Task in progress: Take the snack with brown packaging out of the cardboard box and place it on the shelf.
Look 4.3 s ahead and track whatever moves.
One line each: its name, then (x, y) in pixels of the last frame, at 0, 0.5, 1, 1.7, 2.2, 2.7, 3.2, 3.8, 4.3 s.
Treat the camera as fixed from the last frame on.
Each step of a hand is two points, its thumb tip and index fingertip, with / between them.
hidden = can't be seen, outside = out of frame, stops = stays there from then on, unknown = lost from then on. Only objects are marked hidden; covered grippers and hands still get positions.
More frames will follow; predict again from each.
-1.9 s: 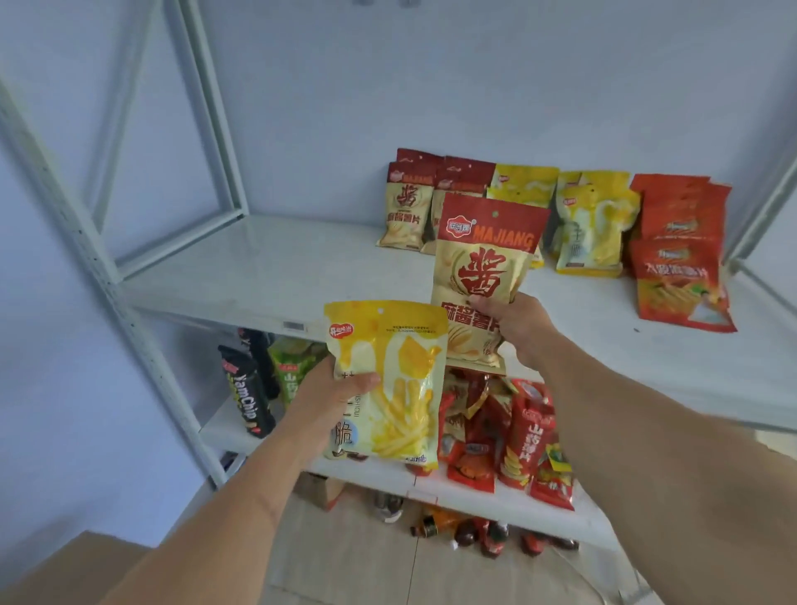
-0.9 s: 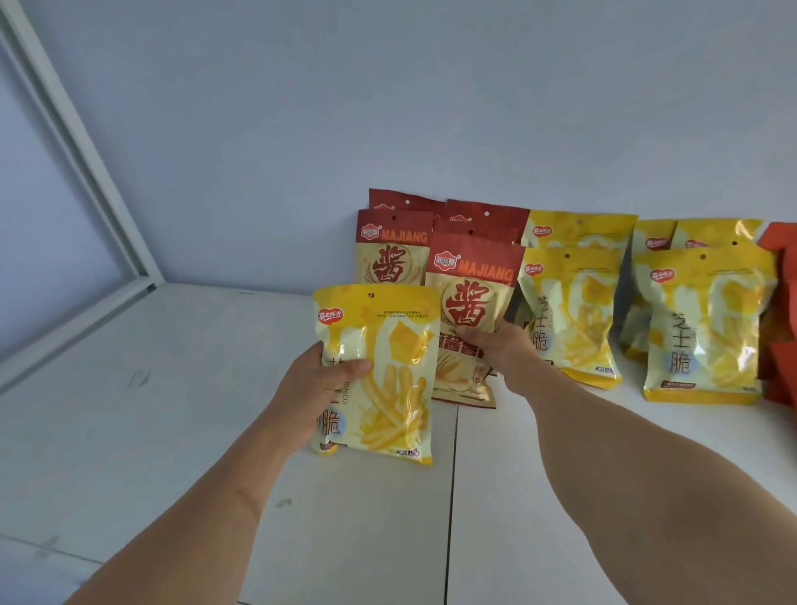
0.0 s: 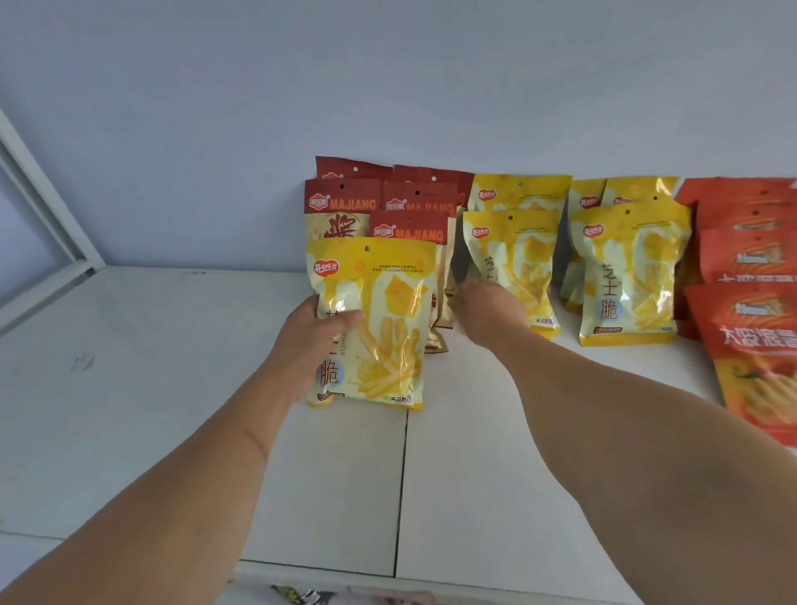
yellow cheese crisp bag: (371, 322) (492, 307) (507, 281) (508, 286) (518, 293) stops
left hand: (364, 316)/(359, 300) (495, 288)/(475, 282) (513, 261)/(481, 263) (505, 255)/(460, 251) (488, 286)/(471, 293) outside unknown
right hand: (460, 301)/(465, 301) (581, 342)/(582, 347) (589, 332)/(589, 338) (581, 339)/(581, 341) (563, 358)/(560, 357) outside/(396, 604) unknown

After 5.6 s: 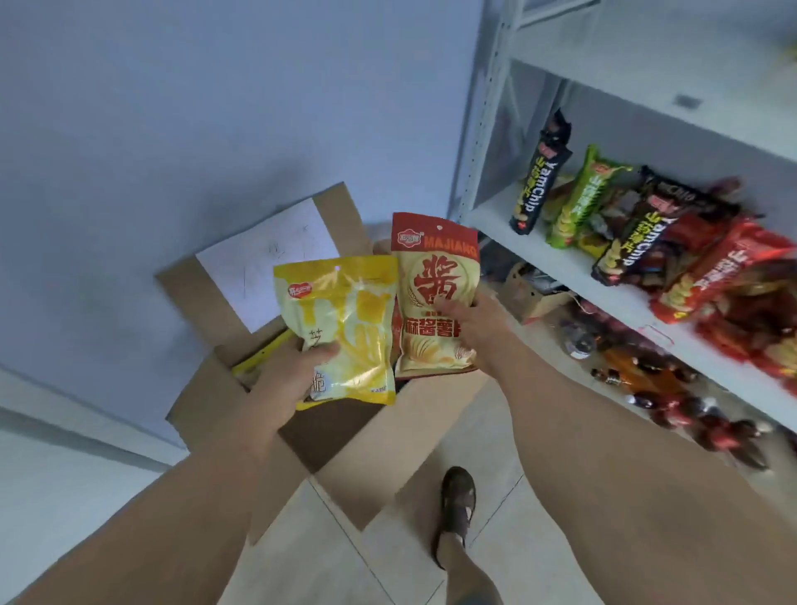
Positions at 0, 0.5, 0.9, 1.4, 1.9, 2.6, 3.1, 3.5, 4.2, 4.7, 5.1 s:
brown Majiang chip bag: (435, 294) outside outside outside outside outside outside stops
yellow cheese crisp bag: (341, 329) (660, 324) outside outside outside outside outside outside outside outside outside
left hand: (342, 345)/(332, 345) (629, 345)/(621, 322) outside outside (794, 21)/(786, 20) (763, 20)/(756, 20) (788, 11)/(780, 12) outside outside outside outside
right hand: (431, 304)/(438, 300) outside outside outside outside outside outside outside outside outside outside

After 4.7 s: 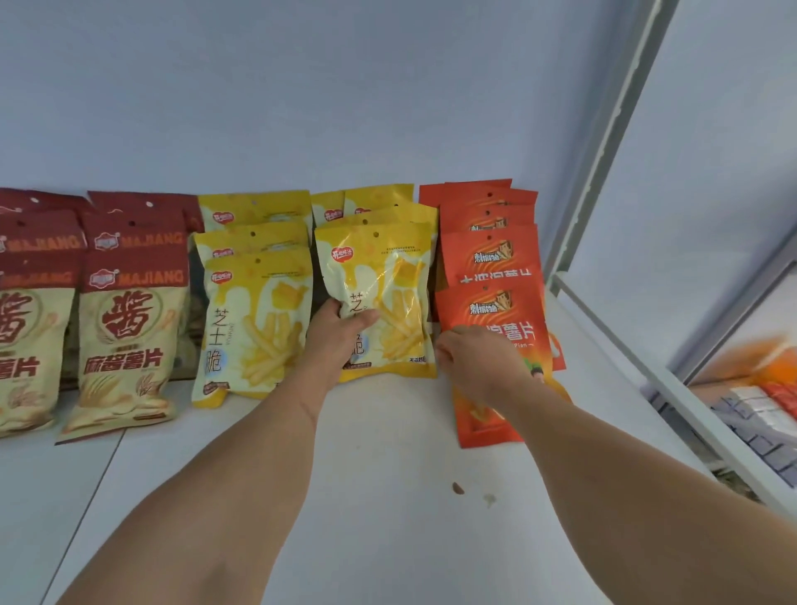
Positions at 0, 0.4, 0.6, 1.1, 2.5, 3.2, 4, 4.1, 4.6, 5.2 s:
left hand: (378, 312)/(367, 295) (371, 304)/(322, 292) (364, 325)/(334, 318) outside unknown
right hand: (442, 345)/(446, 355) (432, 349)/(437, 354) (428, 368)/(429, 368) outside unknown

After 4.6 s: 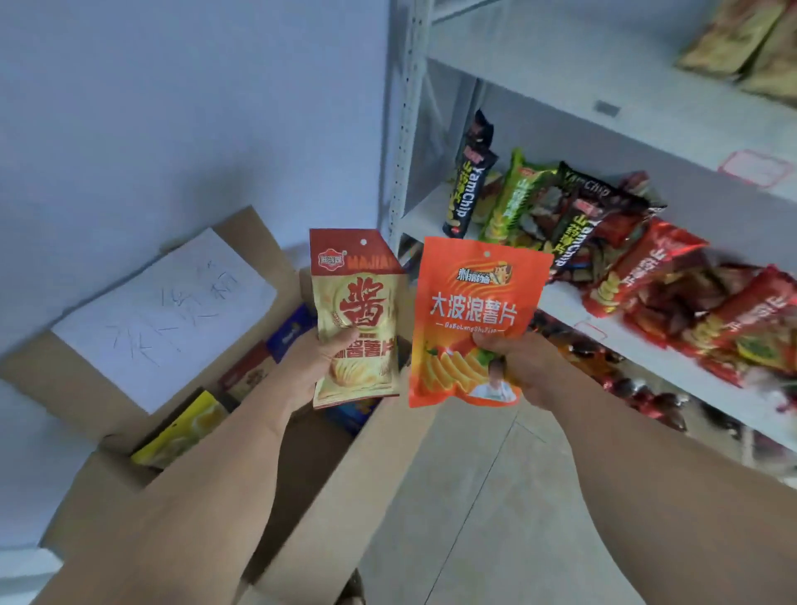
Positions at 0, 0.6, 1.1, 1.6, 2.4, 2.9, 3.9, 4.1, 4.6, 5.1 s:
brown Majiang chip bag: (356, 317) (754, 319) outside outside (767, 63) (756, 82) (727, 76) stops
orange wavy chip bag: (474, 322) outside outside outside outside outside outside outside outside outside
left hand: (363, 334)/(362, 331) outside outside outside outside/(778, 41) outside/(772, 25) outside outside outside outside
right hand: (465, 341)/(471, 333) outside outside outside outside outside outside outside outside outside

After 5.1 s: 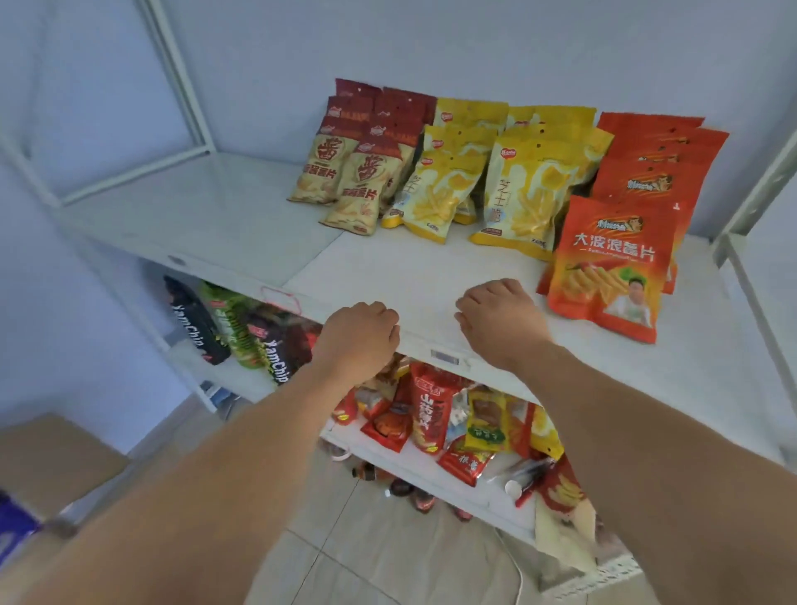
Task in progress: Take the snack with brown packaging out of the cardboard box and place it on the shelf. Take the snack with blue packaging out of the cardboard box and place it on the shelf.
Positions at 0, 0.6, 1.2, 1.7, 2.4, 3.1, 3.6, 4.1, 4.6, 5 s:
blue wavy chip bag: hidden outside outside outside outside outside outside outside outside (43, 218)
blue wavy chip bag: hidden hidden hidden outside (37, 529) (20, 543) outside outside outside (153, 174)
left hand: (398, 320)/(390, 319) outside outside outside outside outside outside outside outside (37, 225)/(45, 220)
right hand: (469, 325)/(474, 320) outside/(14, 478) outside outside/(27, 521) (46, 530)/(67, 537) (21, 552)/(35, 557) outside outside (7, 276)/(30, 286) (161, 185)/(176, 197)

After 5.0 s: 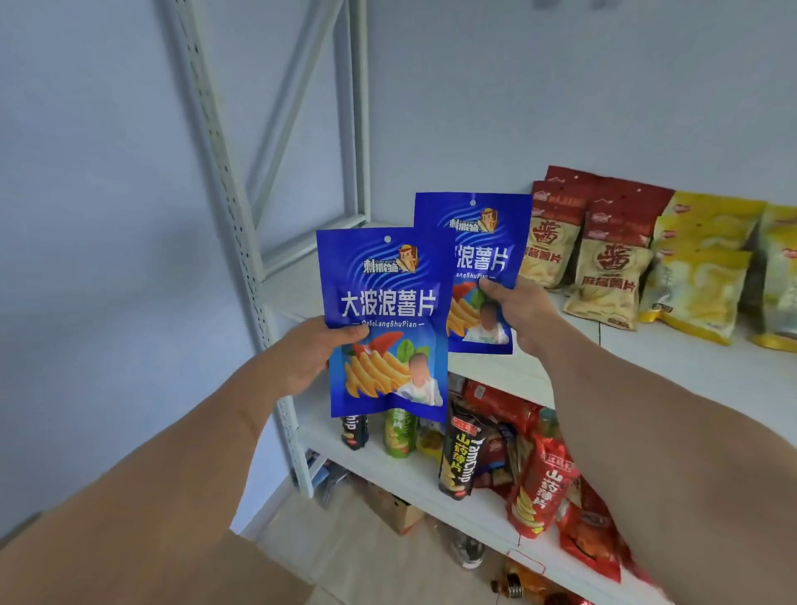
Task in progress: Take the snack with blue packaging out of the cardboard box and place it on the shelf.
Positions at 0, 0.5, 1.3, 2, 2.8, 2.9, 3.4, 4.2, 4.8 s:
blue wavy chip bag: (387, 323) (422, 230) (433, 222) (443, 221) (476, 225) (478, 228) (471, 241) (457, 244) (457, 244)
blue wavy chip bag: (473, 271) (486, 210) (490, 220) (493, 230) (510, 229) (510, 229) (510, 229) (510, 229) hidden
left hand: (367, 327)/(371, 321) (411, 232)/(411, 232) (425, 216)/(424, 223) (435, 219)/(435, 221) (470, 223)/(468, 222) (472, 227)/(470, 225) (461, 217)/(450, 224) (382, 326)/(381, 325) outside
right hand: (478, 282)/(479, 293) (488, 211)/(491, 222) (492, 219)/(497, 223) (485, 237)/(505, 235) (477, 262)/(479, 269) (477, 269)/(479, 275) (473, 284)/(476, 283) (434, 306)/(435, 306) (283, 548)/(291, 543)

